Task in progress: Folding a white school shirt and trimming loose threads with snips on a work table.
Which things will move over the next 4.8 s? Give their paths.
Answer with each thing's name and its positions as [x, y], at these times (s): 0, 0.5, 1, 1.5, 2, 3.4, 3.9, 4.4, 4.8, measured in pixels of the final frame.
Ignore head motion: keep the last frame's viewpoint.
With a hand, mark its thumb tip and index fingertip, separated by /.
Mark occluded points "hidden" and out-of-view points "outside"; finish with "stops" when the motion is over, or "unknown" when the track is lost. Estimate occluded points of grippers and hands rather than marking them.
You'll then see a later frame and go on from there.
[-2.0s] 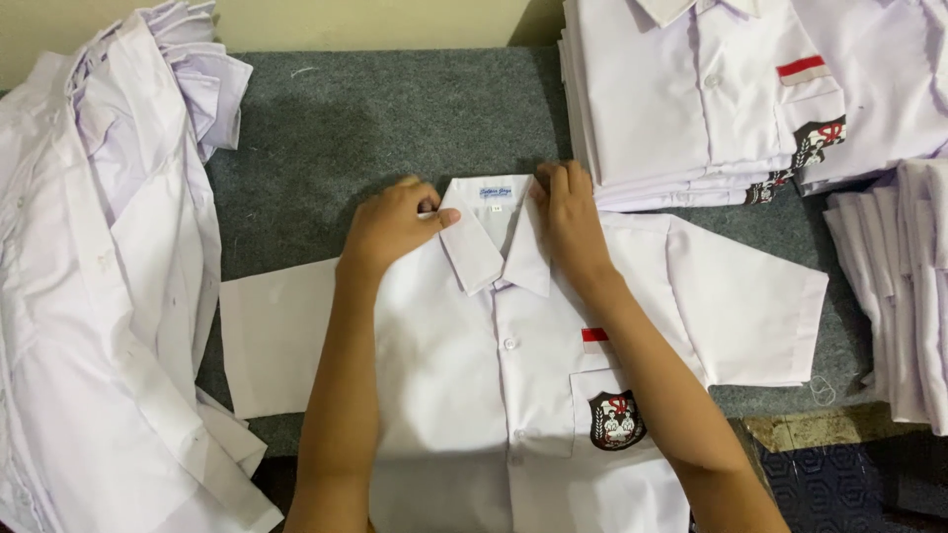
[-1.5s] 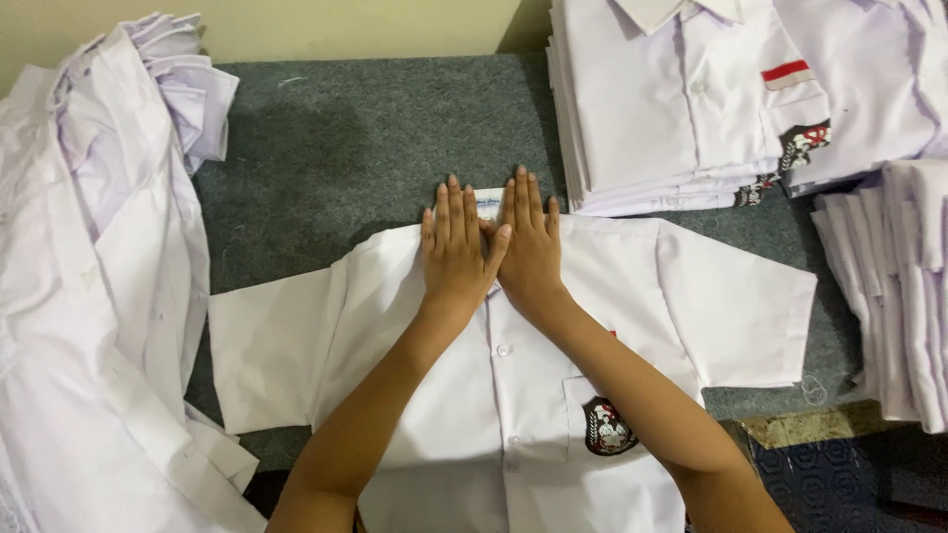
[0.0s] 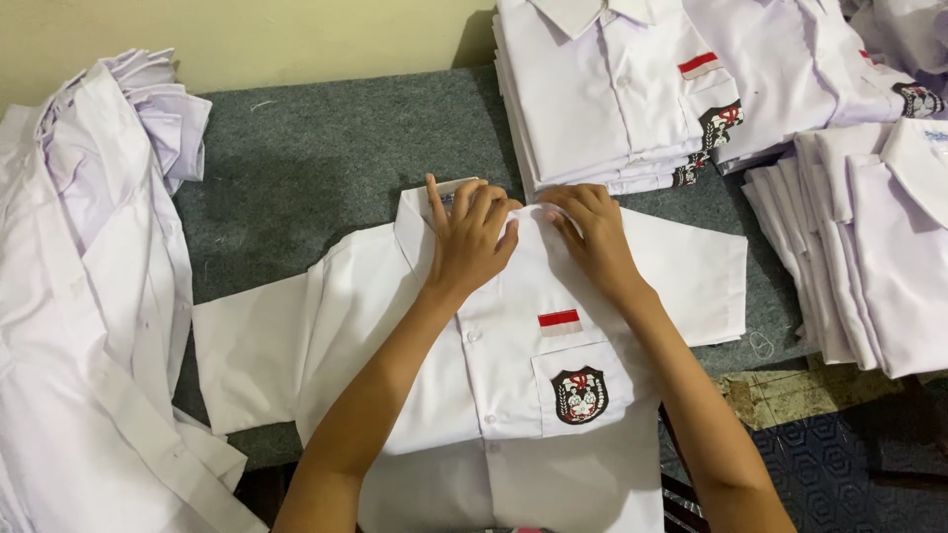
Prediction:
right hand: [544, 213]/[538, 201] [529, 209]/[531, 209] [529, 202]/[531, 202] [557, 182]/[551, 179] [568, 224]/[594, 212] [604, 286]/[604, 276] [666, 230]/[666, 223] [611, 249]/[616, 217] [537, 304]/[529, 261]

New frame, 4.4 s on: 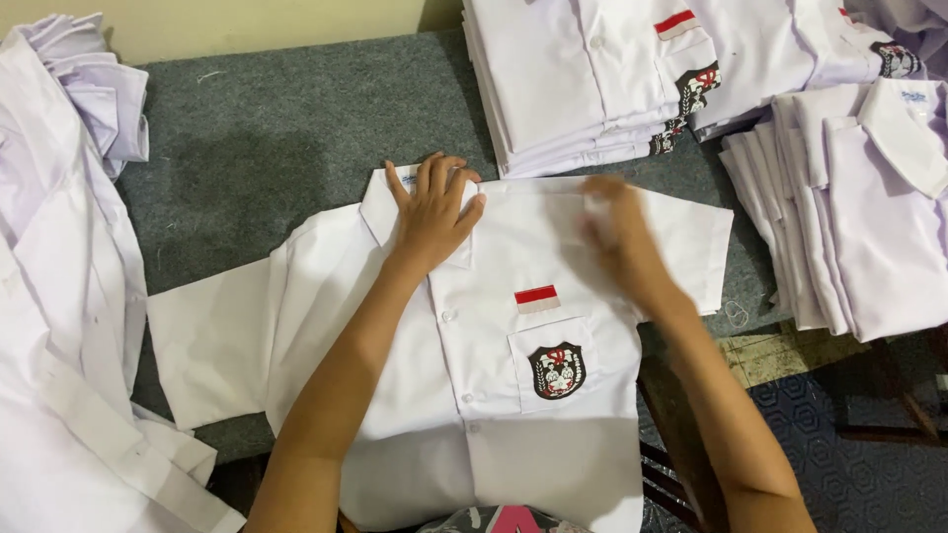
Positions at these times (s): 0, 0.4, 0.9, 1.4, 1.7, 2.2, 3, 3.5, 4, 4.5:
left hand: [479, 199]/[473, 185] [479, 200]/[473, 187] [481, 201]/[475, 186] [481, 200]/[474, 185] [443, 211]/[448, 194] [215, 294]/[194, 282] [325, 317]/[321, 277] [283, 313]/[267, 271] [290, 302]/[276, 266] [216, 292]/[197, 256]
right hand: [585, 220]/[590, 186] [512, 278]/[504, 235] [579, 326]/[536, 321] [632, 292]/[636, 249] [650, 273]/[668, 235] [534, 289]/[524, 251] [532, 289]/[521, 252] [481, 311]/[468, 293] [377, 373]/[349, 331] [386, 361]/[370, 341]

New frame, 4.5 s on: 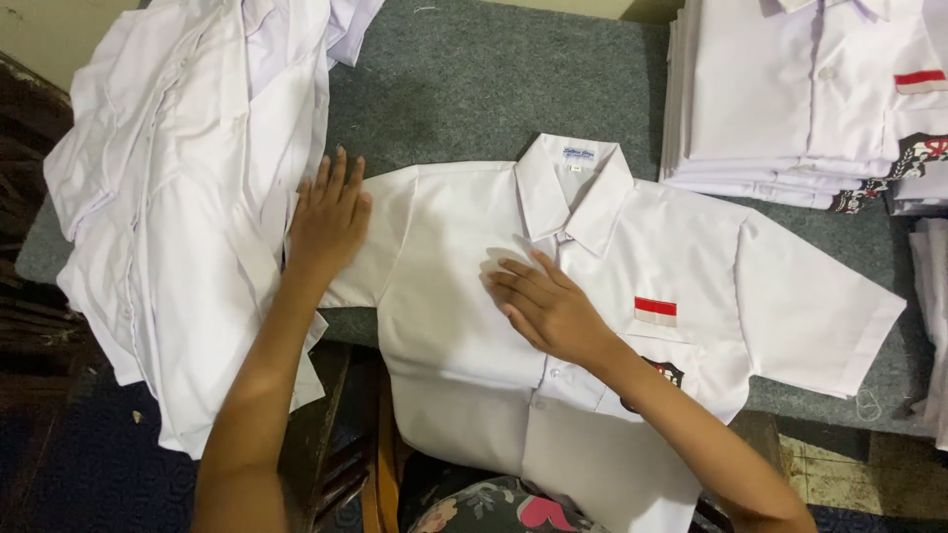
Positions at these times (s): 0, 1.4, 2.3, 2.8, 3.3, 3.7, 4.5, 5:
white short-sleeved school shirt: [551, 338] [546, 345] [473, 315] [461, 304] [595, 203] outside [550, 71] [594, 158]
left hand: [368, 198]/[362, 162] [806, 246]/[806, 230] [382, 142]/[388, 104] [391, 211]/[384, 192] [410, 108]/[392, 93] outside [306, 70]/[292, 34] [274, 189]/[271, 195]
right hand: [500, 309]/[489, 287] [717, 414]/[734, 426] [547, 407]/[579, 330] [503, 382]/[530, 364] [702, 244]/[709, 204] outside [755, 81]/[759, 50] [821, 260]/[804, 242]

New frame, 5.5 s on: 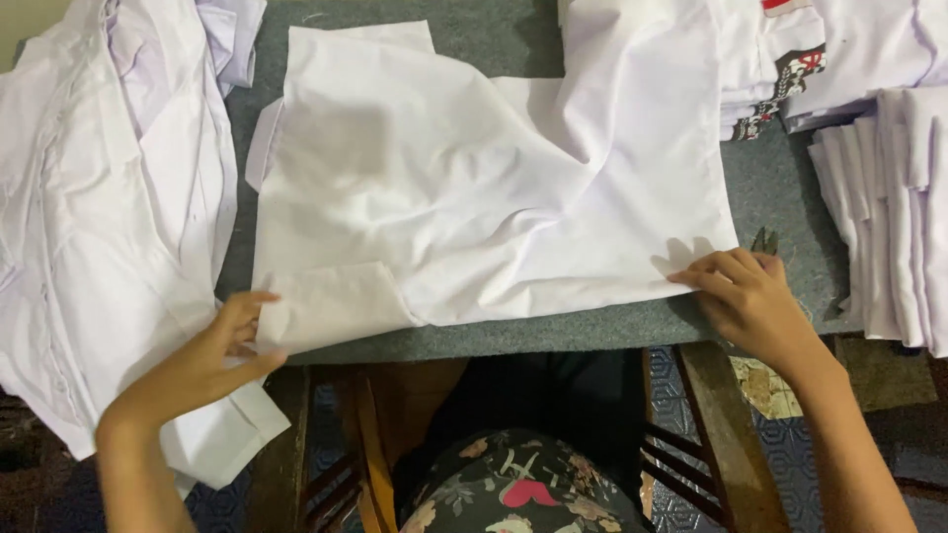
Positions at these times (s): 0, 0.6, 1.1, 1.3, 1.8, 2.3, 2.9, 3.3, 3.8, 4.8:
white short-sleeved school shirt: [496, 192] [485, 199] [489, 202] [498, 195] [505, 200] [503, 206] [506, 204] [506, 204] [500, 215] [507, 178]
left hand: [283, 355]/[282, 308] [272, 353]/[298, 326] [257, 266]/[255, 307] [248, 256]/[259, 287] [243, 278]/[249, 294] [253, 296]/[253, 306] [393, 272]/[389, 237] [345, 236]/[342, 214] [285, 54]/[288, 52] outside
right hand: [705, 298]/[677, 278] [753, 260]/[758, 248] [775, 254]/[789, 229] [772, 253]/[772, 236] [788, 257]/[804, 252] [763, 282]/[768, 272] [561, 333]/[552, 293] [655, 274]/[659, 245] outside outside

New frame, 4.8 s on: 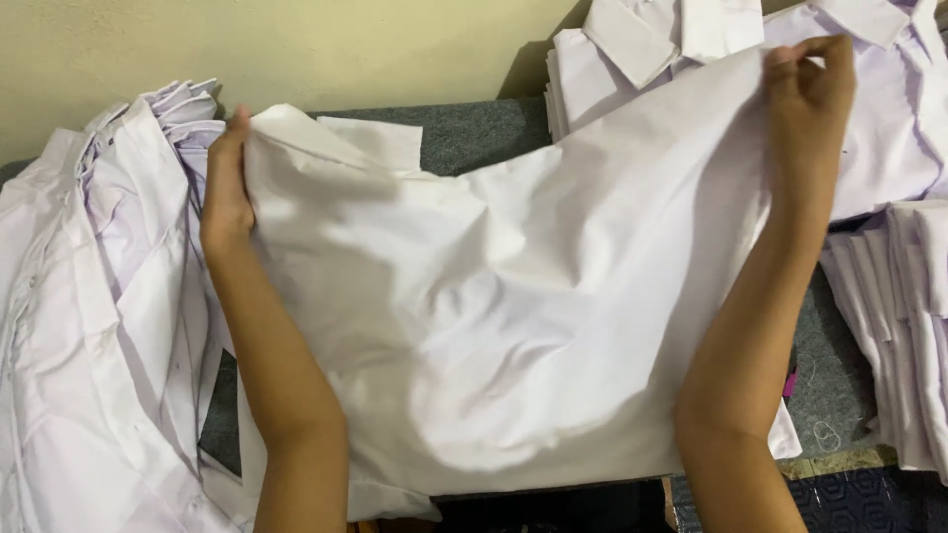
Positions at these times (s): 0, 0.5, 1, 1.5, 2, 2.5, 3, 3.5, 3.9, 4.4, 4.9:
white short-sleeved school shirt: [504, 318] [512, 310] [509, 297] [508, 297] [510, 300] [510, 301] [508, 297] [508, 296] [506, 301] [506, 303] [508, 309]
left hand: [243, 107]/[267, 120] [326, 114]/[308, 157] [259, 81]/[267, 92] [261, 98]/[266, 101] [290, 99]/[284, 116] [313, 103]/[293, 90] [303, 106]/[288, 81] [325, 105]/[336, 79] [335, 82]/[269, 62] [309, 68]/[305, 97] [373, 136]/[382, 132]
right hand: [785, 45]/[788, 58] [731, 84]/[761, 87] [756, 62]/[753, 64] [757, 73]/[753, 73] [721, 78]/[745, 54] [768, 55]/[758, 53] [773, 54]/[765, 53] [723, 61]/[734, 60] [588, 101]/[586, 101] [573, 114]/[573, 119] [571, 129]/[572, 125]

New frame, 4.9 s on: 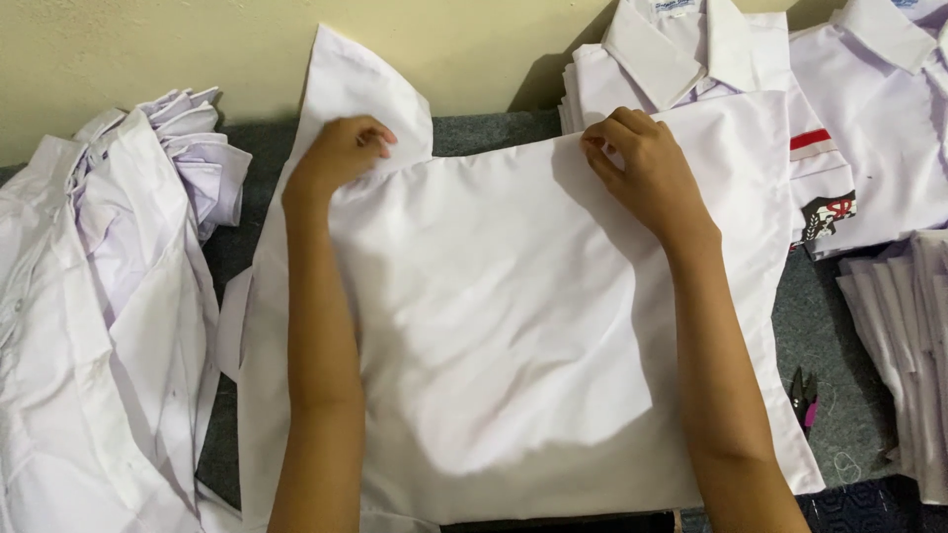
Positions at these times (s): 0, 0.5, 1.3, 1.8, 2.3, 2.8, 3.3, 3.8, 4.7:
white short-sleeved school shirt: [521, 333] [521, 331] [520, 328] [531, 344] [516, 331] [512, 337] [513, 360] stops
left hand: [380, 150]/[389, 146] [358, 104]/[362, 98] [484, 146]/[495, 148] [519, 159]/[523, 158] [432, 334]/[424, 295] [427, 408]/[416, 365] [509, 443]/[530, 395] [637, 461]/[669, 432] [608, 354]/[602, 285]
right hand: [590, 149]/[591, 145] [590, 153]/[588, 143] [572, 151]/[565, 133] [620, 190]/[608, 177] [740, 270]/[760, 263] [757, 252]/[750, 266] [802, 280]/[807, 265] [651, 348]/[653, 293] [748, 340]/[795, 299]

